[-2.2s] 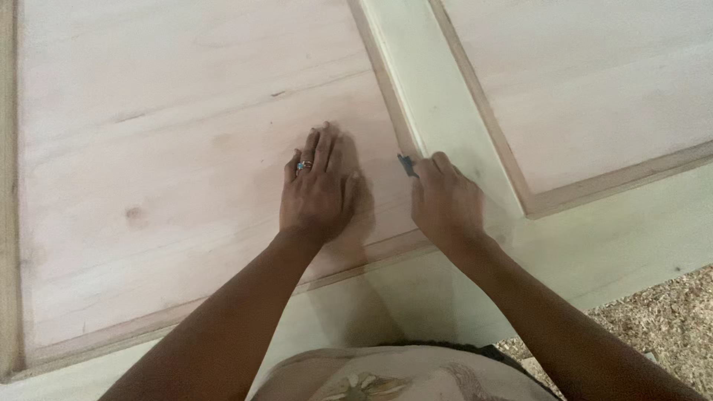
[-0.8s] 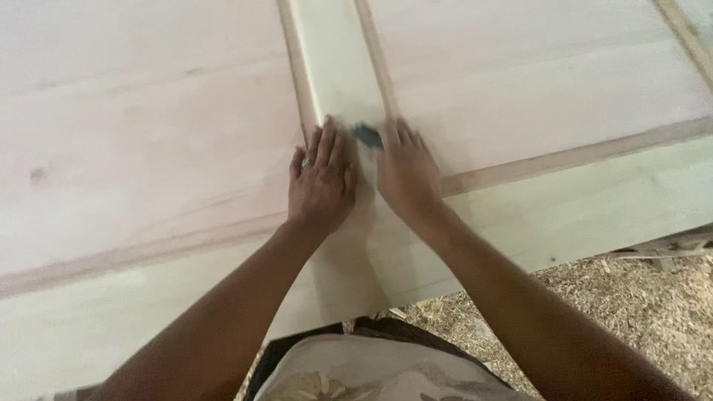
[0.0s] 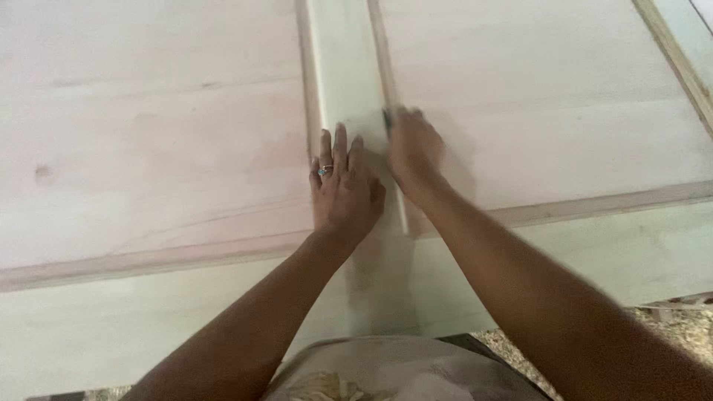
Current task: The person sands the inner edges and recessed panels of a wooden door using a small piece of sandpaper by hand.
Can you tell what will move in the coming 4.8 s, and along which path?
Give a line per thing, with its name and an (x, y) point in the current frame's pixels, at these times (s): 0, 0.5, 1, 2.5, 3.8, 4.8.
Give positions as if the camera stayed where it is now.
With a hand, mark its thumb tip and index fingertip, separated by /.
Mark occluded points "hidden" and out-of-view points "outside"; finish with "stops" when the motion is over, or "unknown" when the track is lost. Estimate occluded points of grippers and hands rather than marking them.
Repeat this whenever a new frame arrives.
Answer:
small folded dark sandpaper: (388, 118) (385, 170) (369, 78) (379, 165) (388, 161) (479, 130)
left hand: (372, 182)/(355, 132) (378, 158)/(355, 115) (365, 165)/(359, 130) (362, 156)/(340, 123) stops
right hand: (397, 127)/(399, 128) (394, 194)/(398, 166) (378, 91)/(379, 81) (386, 190)/(384, 174) (386, 188)/(388, 152) (471, 153)/(467, 119)

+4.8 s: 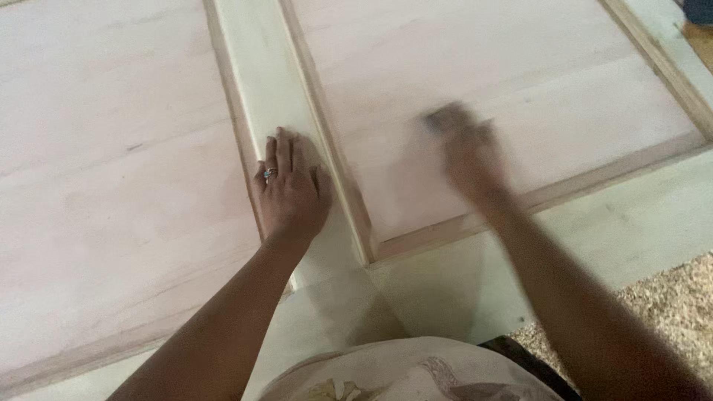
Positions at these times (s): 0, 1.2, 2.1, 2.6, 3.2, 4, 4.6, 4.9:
small folded dark sandpaper: (441, 119) (383, 162) (360, 160) (413, 115) (490, 94) (424, 111) (492, 92) (353, 161)
right hand: (436, 144)/(428, 109) (399, 184)/(396, 149) (422, 154)/(409, 123) (459, 147)/(451, 119) (492, 120)/(482, 92) (453, 139)/(436, 111) (519, 117)/(504, 89) (391, 191)/(364, 167)

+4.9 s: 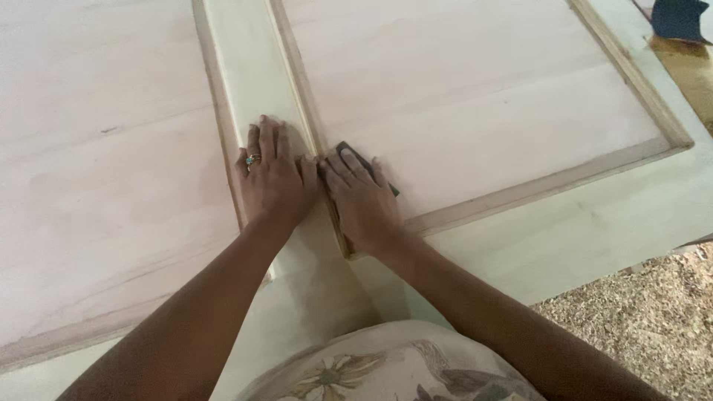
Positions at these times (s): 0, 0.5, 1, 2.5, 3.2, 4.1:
small folded dark sandpaper: (343, 158) (501, 103) (416, 115) (446, 120) (428, 89) (413, 128)
left hand: (304, 160)/(279, 126) (302, 160)/(279, 123) (302, 158)/(279, 121) (307, 161)/(286, 122) (310, 157)/(286, 122) (337, 164)/(302, 119)
right hand: (381, 188)/(354, 165) (496, 121)/(481, 92) (437, 138)/(420, 110) (462, 130)/(448, 99) (448, 120)/(440, 90) (432, 154)/(401, 122)

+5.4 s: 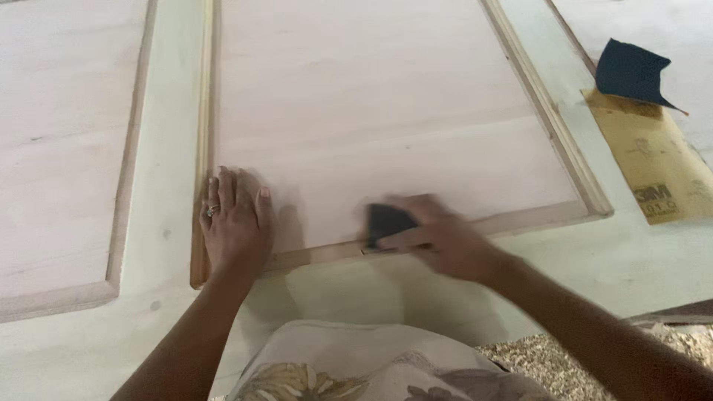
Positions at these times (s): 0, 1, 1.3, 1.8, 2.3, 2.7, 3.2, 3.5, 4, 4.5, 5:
small folded dark sandpaper: (387, 226) (403, 241) (449, 229) (290, 272) (487, 224) (308, 266) (391, 249) (312, 261) (347, 259) (331, 260) (316, 262)
left hand: (262, 193)/(236, 171) (262, 200)/(240, 173) (270, 200)/(239, 171) (265, 205)/(244, 175) (266, 205)/(241, 173) (264, 203)/(240, 173) (192, 225)/(155, 192) (185, 223)/(152, 195) (205, 222)/(171, 191) (206, 221)/(194, 217) (213, 227)/(165, 189)
right hand: (398, 256)/(378, 253) (423, 233)/(411, 240) (467, 228)/(453, 228) (313, 276)/(315, 277) (509, 222)/(489, 214) (330, 261)/(303, 261) (409, 240)/(387, 242) (339, 255)/(307, 258) (386, 254)/(346, 254) (360, 257)/(335, 258) (343, 255)/(310, 258)

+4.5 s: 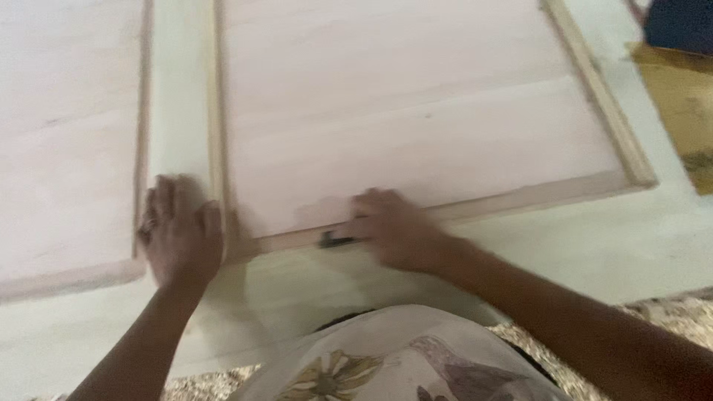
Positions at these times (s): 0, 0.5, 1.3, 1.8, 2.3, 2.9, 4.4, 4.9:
small folded dark sandpaper: (335, 237) (320, 239) (291, 247) (357, 223) (376, 217) (293, 234) (310, 235) (318, 237)
left hand: (212, 200)/(200, 197) (219, 207)/(170, 170) (224, 204)/(176, 169) (226, 198)/(187, 165) (212, 191)/(195, 164) (218, 190)/(202, 163) (211, 204)/(195, 182) (210, 203)/(198, 185)
right hand: (364, 234)/(339, 235) (348, 232)/(315, 235) (297, 258)/(302, 241) (365, 225)/(368, 224) (381, 218)/(389, 213) (297, 238)/(296, 228) (312, 239)/(316, 234) (323, 241)/(326, 231)

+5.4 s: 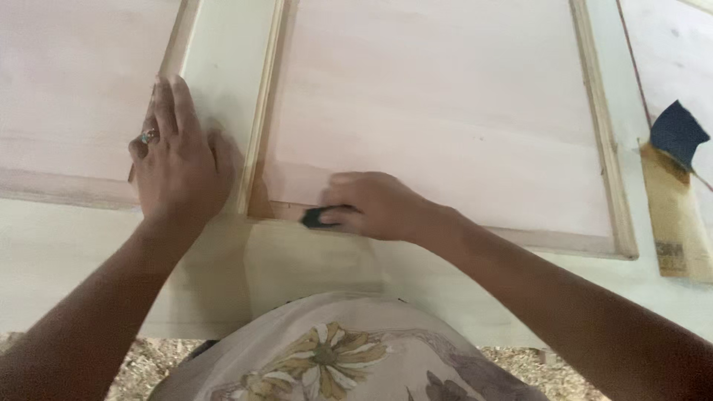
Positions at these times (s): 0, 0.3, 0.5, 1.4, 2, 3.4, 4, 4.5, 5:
small folded dark sandpaper: (319, 217) (246, 213) (303, 215) (248, 209) (254, 208) (246, 206) (254, 213) (249, 209) (158, 156)
left hand: (215, 133)/(172, 80) (217, 137)/(174, 83) (216, 137)/(172, 83) (217, 132)/(196, 91) (225, 135)/(206, 96) (222, 136)/(202, 98) (223, 139)/(203, 99) (217, 134)/(199, 96) outside
right hand: (323, 222)/(324, 213) (257, 218)/(249, 206) (308, 221)/(308, 211) (257, 216)/(262, 205) (262, 210)/(259, 198) (247, 217)/(249, 206) (256, 220)/(257, 209) (254, 219)/(255, 207) (157, 168)/(156, 156)

